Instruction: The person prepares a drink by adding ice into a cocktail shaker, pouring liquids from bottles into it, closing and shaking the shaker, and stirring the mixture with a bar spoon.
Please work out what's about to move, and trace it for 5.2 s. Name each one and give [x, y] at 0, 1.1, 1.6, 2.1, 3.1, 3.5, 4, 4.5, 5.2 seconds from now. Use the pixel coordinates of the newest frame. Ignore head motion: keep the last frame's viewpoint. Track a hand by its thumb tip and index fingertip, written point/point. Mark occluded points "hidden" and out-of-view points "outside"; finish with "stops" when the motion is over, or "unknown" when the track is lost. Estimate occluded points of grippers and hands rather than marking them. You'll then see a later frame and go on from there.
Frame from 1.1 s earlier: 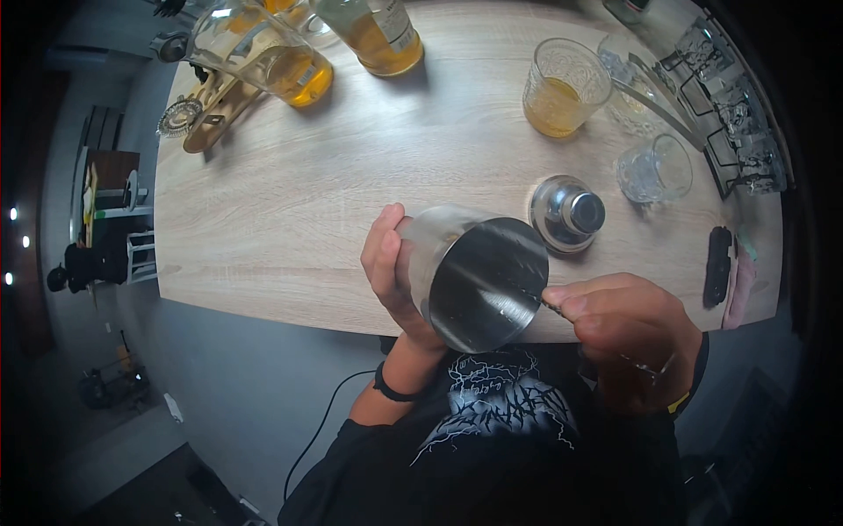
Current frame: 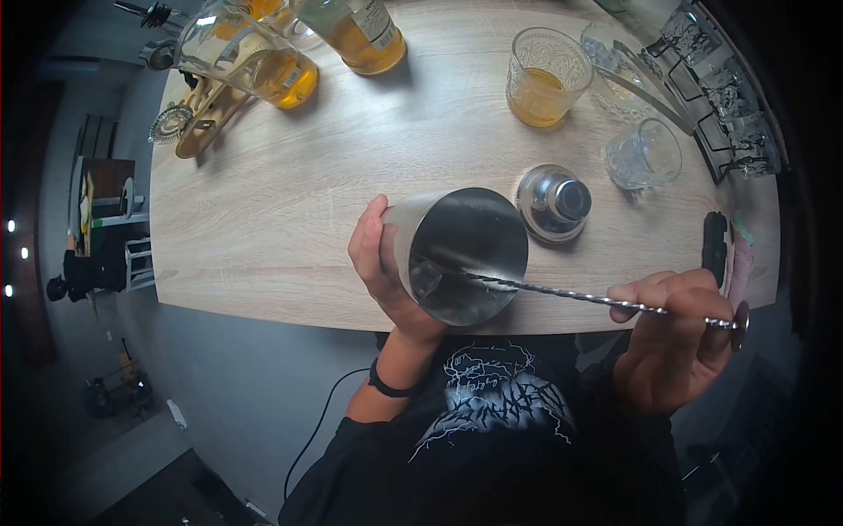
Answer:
steel cocktail shaker tin: [456, 255] [454, 240] [449, 237] [444, 237] [446, 258] [456, 267] [461, 276] [467, 275] [454, 261]
twisted metal bar spoon: [560, 293] [586, 254] [681, 211] [730, 212] [580, 308] [534, 319] [543, 303] [542, 289] [574, 287]
clear ice cube: [425, 277] [446, 260] [568, 180] [655, 149] hidden hidden hidden hidden hidden
left hand: [460, 249]/[366, 218] [449, 245]/[363, 214] [457, 247]/[363, 212] [459, 246]/[372, 211] [452, 246]/[382, 216] [457, 240]/[379, 218] [436, 247]/[378, 223] [445, 256]/[377, 226] [456, 246]/[374, 220]
right hand: [695, 328]/[671, 298] [721, 260]/[703, 226] [766, 255]/[758, 230] [787, 282]/[782, 259] [711, 407]/[732, 400] [559, 381]/[573, 386] [558, 349]/[575, 334] [566, 315]/[573, 292] [686, 308]/[662, 280]

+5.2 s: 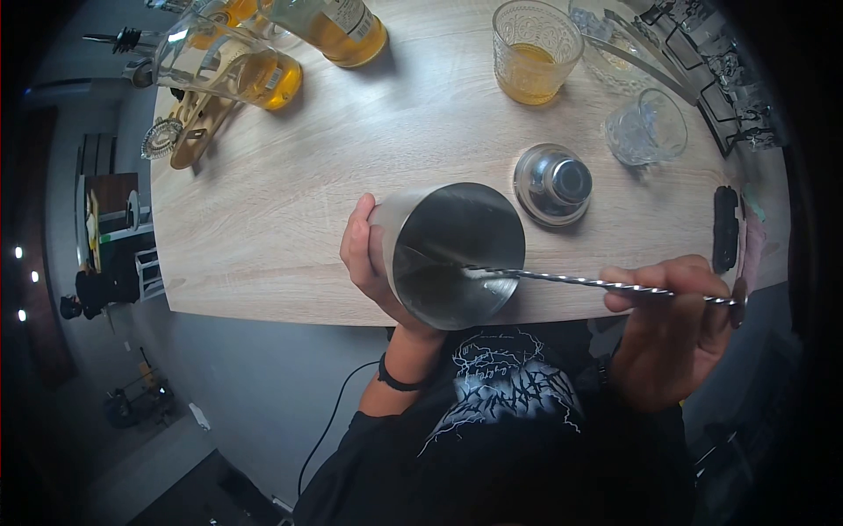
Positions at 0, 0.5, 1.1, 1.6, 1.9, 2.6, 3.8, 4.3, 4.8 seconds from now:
steel cocktail shaker tin: [449, 254] [448, 247] [437, 245] [433, 242] [431, 242] [456, 249] [473, 268] [463, 259] [462, 252]
twisted metal bar spoon: [573, 280] [620, 235] [748, 196] [749, 202] [755, 204] [667, 269] [554, 295] [601, 286] [609, 244]
clear ice cube: [414, 263] [459, 237] [653, 113] hidden hidden hidden hidden hidden hidden
left hand: [451, 237]/[362, 218] [459, 246]/[362, 214] [443, 248]/[386, 212] [444, 244]/[380, 210] [442, 243]/[380, 209] [465, 242]/[370, 213] [457, 237]/[388, 218] [457, 236]/[377, 212] [469, 234]/[376, 209]
right hand: [697, 302]/[670, 270] [763, 249]/[750, 211] unknown

